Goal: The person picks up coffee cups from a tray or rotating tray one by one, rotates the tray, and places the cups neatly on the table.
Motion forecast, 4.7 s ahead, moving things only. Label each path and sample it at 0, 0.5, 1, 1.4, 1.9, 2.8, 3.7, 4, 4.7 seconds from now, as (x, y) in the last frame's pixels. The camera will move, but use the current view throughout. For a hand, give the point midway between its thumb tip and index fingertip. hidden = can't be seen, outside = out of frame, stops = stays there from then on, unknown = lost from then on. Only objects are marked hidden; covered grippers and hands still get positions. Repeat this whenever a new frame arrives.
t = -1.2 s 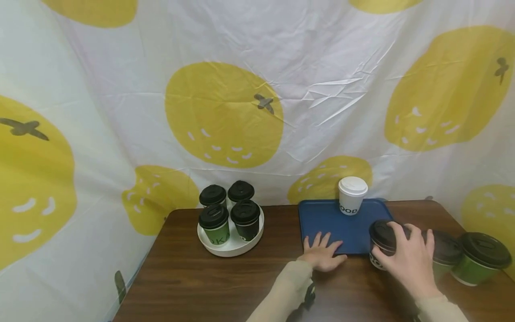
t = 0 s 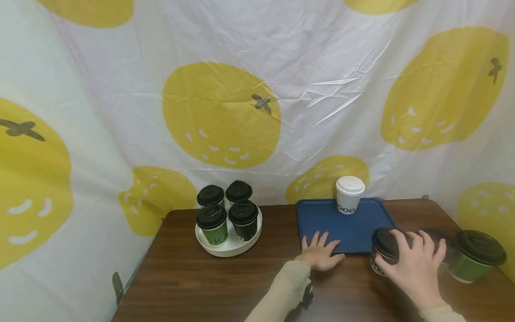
right hand: (372, 238) (374, 239) (364, 234) (341, 226) (329, 211) (329, 195) (331, 185) stops

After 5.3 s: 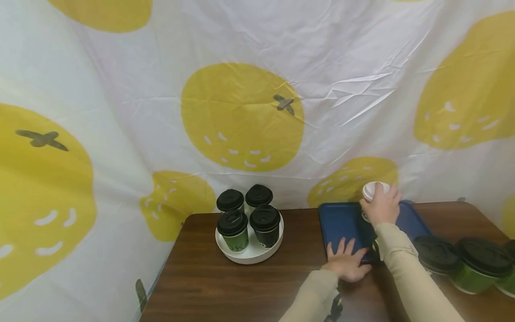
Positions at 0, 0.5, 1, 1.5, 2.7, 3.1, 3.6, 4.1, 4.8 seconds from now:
white coffee cup with white lid: (374, 199) (374, 202) (373, 207) (373, 213) (378, 225) (380, 230) (382, 237) (382, 243) (383, 251)
right hand: (358, 190) (358, 192) (357, 196) (358, 202) (362, 212) (364, 215) (365, 222) (364, 228) (366, 236)

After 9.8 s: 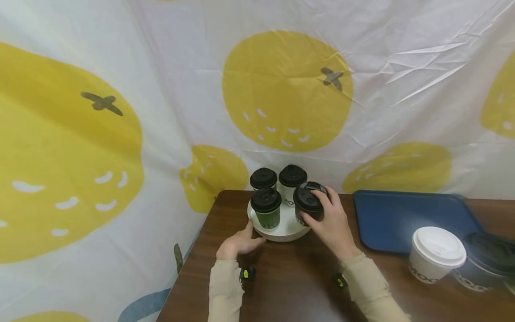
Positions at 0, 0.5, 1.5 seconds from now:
black coffee cup with black lid: (309, 205) (330, 216) (365, 237)
right hand: (300, 200) (320, 211) (352, 229)

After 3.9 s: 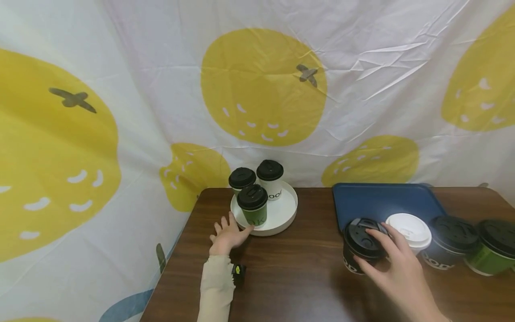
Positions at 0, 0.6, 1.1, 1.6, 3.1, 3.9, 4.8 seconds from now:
black coffee cup with black lid: (363, 246) (366, 250) (371, 252) (374, 254) (389, 260) (398, 265) (406, 267)
right hand: (349, 240) (351, 243) (356, 244) (360, 246) (376, 252) (383, 255) (391, 257)

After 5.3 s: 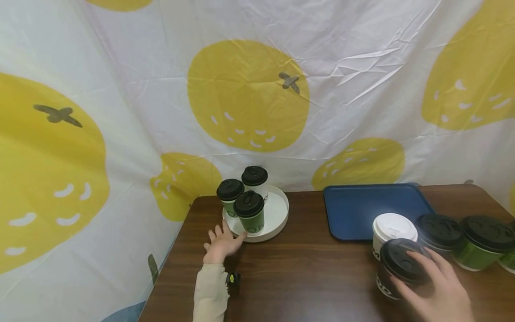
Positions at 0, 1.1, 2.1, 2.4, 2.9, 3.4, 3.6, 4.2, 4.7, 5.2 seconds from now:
black coffee cup with black lid: (401, 269) (416, 276) (434, 280) (439, 281) (446, 282) (451, 284) (453, 284) (457, 286) (459, 286) (462, 288)
right hand: (387, 259) (402, 264) (422, 266) (428, 266) (436, 266) (439, 264) (439, 265) (444, 269) (447, 269) (449, 263)

